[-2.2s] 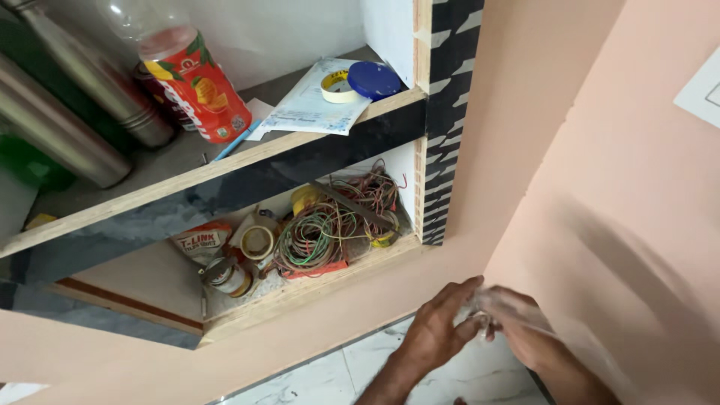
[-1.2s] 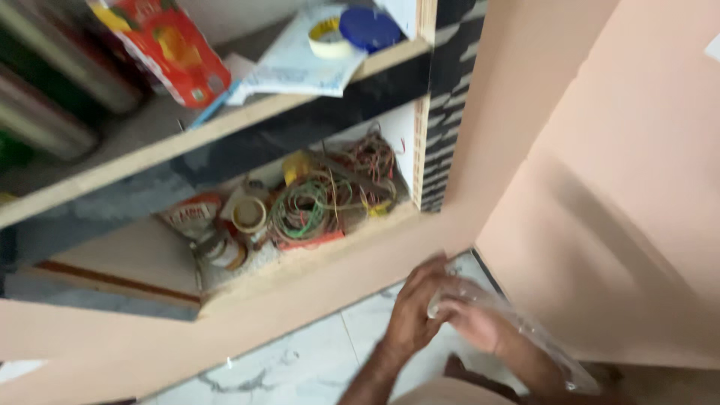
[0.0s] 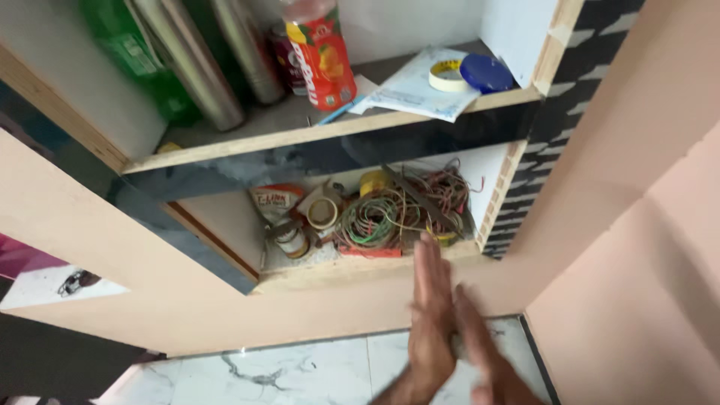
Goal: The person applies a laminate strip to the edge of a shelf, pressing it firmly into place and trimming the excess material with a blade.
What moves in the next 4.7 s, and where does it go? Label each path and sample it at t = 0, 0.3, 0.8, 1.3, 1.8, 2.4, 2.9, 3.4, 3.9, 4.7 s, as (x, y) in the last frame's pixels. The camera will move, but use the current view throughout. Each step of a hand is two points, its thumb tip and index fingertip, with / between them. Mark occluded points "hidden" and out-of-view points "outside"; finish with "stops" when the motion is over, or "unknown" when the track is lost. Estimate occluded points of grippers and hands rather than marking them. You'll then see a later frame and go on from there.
left hand: (434, 293)/(438, 249) (426, 293)/(462, 250) (426, 220)/(450, 232) (400, 157)/(413, 160) (202, 193)/(216, 187) (223, 184)/(197, 162) (218, 190)/(184, 169) (178, 166)/(123, 170) (331, 154)/(273, 131) (269, 172)/(258, 154)
right hand: (500, 374)/(488, 277) (482, 355)/(479, 263) (505, 329)/(504, 298) (498, 350)/(493, 332) (438, 317)/(432, 301) (373, 168)/(368, 151) (383, 161)/(379, 142) (433, 177)/(448, 144) (422, 175)/(426, 172) (418, 207)/(427, 193)

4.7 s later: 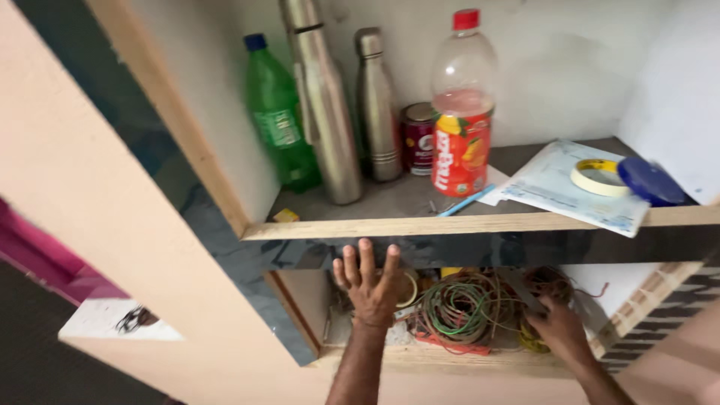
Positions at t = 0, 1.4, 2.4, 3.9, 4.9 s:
flat metal file: (529, 298) (593, 374) (560, 371) (522, 338) (532, 337)
left hand: (396, 263)/(395, 246) (497, 252)/(470, 218) (486, 254)/(462, 219) (483, 256)/(458, 228) (489, 251)/(464, 220)
right hand: (529, 316)/(539, 300) (619, 373)/(590, 350) (584, 365)/(561, 349) (537, 315)/(517, 324) (547, 306)/(527, 312)

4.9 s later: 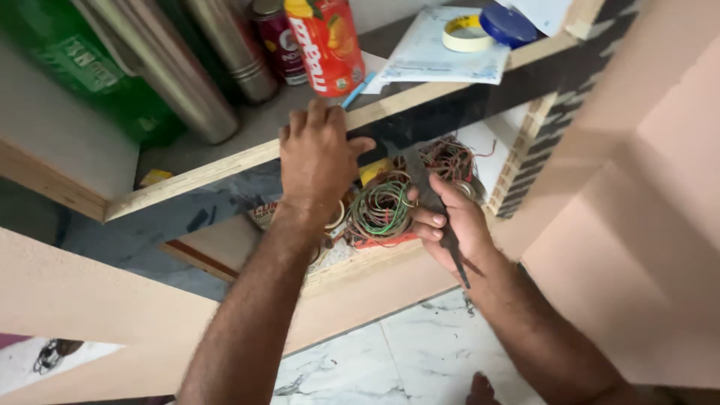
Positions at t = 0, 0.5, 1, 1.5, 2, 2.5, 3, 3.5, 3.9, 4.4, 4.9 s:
flat metal file: (436, 214) (438, 229) (407, 212) (387, 211) (400, 243) (364, 242) (386, 252) (363, 253) (355, 265) (333, 250) (341, 283)
left hand: (373, 148)/(339, 124) (373, 141)/(339, 108) (370, 150)/(339, 126) (370, 148)/(336, 126) (292, 185)/(263, 157) (293, 184)/(260, 166) (293, 187)/(261, 162) (298, 188)/(265, 169) (300, 190)/(267, 170) (303, 192)/(269, 172) (250, 218)/(218, 194)
right hand: (438, 181)/(423, 193) (426, 175)/(413, 188) (407, 173)/(398, 180) (382, 173)/(369, 178) (410, 221)/(391, 210) (380, 214)/(373, 217) (400, 227)/(388, 226) (365, 224)/(346, 233) (355, 228)/(336, 238) (346, 214)/(331, 222) (348, 254)/(338, 243)

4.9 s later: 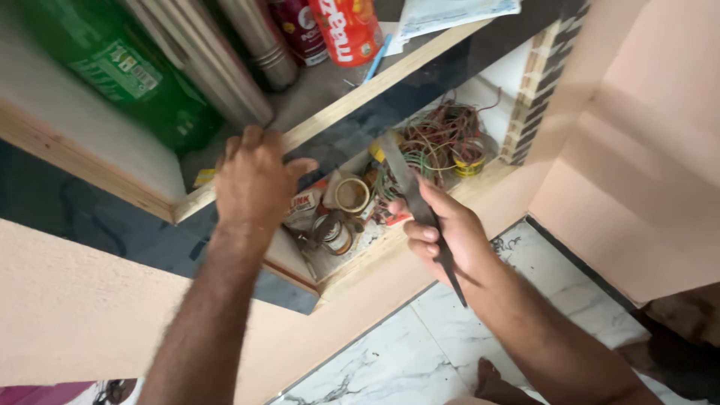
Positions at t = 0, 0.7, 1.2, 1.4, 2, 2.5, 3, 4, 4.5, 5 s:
flat metal file: (422, 214) (378, 205) (385, 222) (370, 219) (396, 238) (395, 242) (339, 245) (372, 242) (355, 252) (371, 252)
left hand: (317, 169)/(281, 149) (320, 165)/(286, 145) (318, 165)/(283, 148) (319, 166)/(283, 150) (272, 199)/(238, 176) (282, 196)/(246, 175) (285, 194)/(253, 175) (257, 216)/(220, 196) (264, 215)/(238, 196) (260, 211)/(228, 195)
right hand: (425, 183)/(410, 177) (383, 172)/(374, 169) (388, 189)/(374, 197) (378, 185)/(369, 191) (402, 211)/(388, 197) (386, 203)/(371, 191) (349, 205)/(331, 209) (374, 221)/(364, 200) (358, 271)/(358, 249) (377, 239)/(365, 233)

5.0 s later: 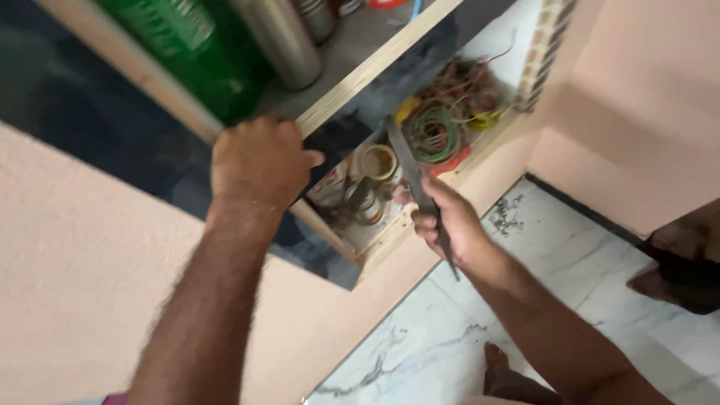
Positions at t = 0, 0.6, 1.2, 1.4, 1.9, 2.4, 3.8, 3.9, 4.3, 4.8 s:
flat metal file: (423, 197) (419, 190) (382, 195) (422, 204) (373, 208) (410, 237) (357, 241) (378, 248) (367, 255) (329, 249)
left hand: (321, 158)/(284, 147) (321, 166)/(280, 162) (320, 160)/(285, 152) (318, 159)/(282, 150) (317, 170)/(278, 167) (323, 167)/(287, 146) (297, 185)/(286, 166) (297, 180)/(285, 166) (287, 168)/(284, 159) (288, 168)/(292, 160)
right hand: (428, 182)/(412, 181) (418, 156)/(395, 168) (397, 165)/(382, 181) (406, 163)/(387, 174) (378, 173)/(364, 191) (380, 183)/(362, 206) (358, 198)/(351, 204) (365, 206)/(350, 200) (356, 206)/(342, 207) (328, 204)/(316, 228)

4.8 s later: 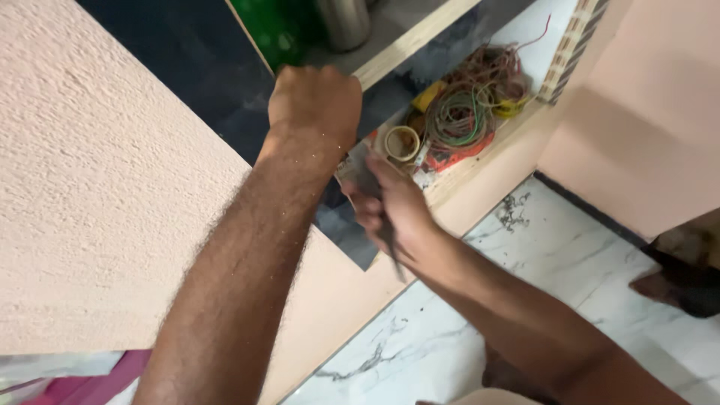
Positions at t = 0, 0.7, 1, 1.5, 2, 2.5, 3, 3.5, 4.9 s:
flat metal file: (375, 206) (381, 230) (372, 233) (361, 228) (494, 300) (530, 306) (553, 254) (553, 259) (589, 56)
left hand: (339, 119)/(342, 111) (341, 122)/(345, 107) (343, 119)/(345, 104) (341, 121)/(344, 113) (352, 148)/(330, 77) (344, 173)/(289, 163) (329, 158)/(299, 161) (330, 167)/(323, 155) (525, 50)/(532, 43)
right hand: (378, 160)/(363, 183) (379, 189)/(363, 187) (378, 183)/(362, 197) (357, 179)/(346, 199) (491, 276)/(482, 299) (532, 295)/(522, 298) (553, 241)/(545, 247) (543, 241)/(536, 246) (625, 81)/(605, 46)

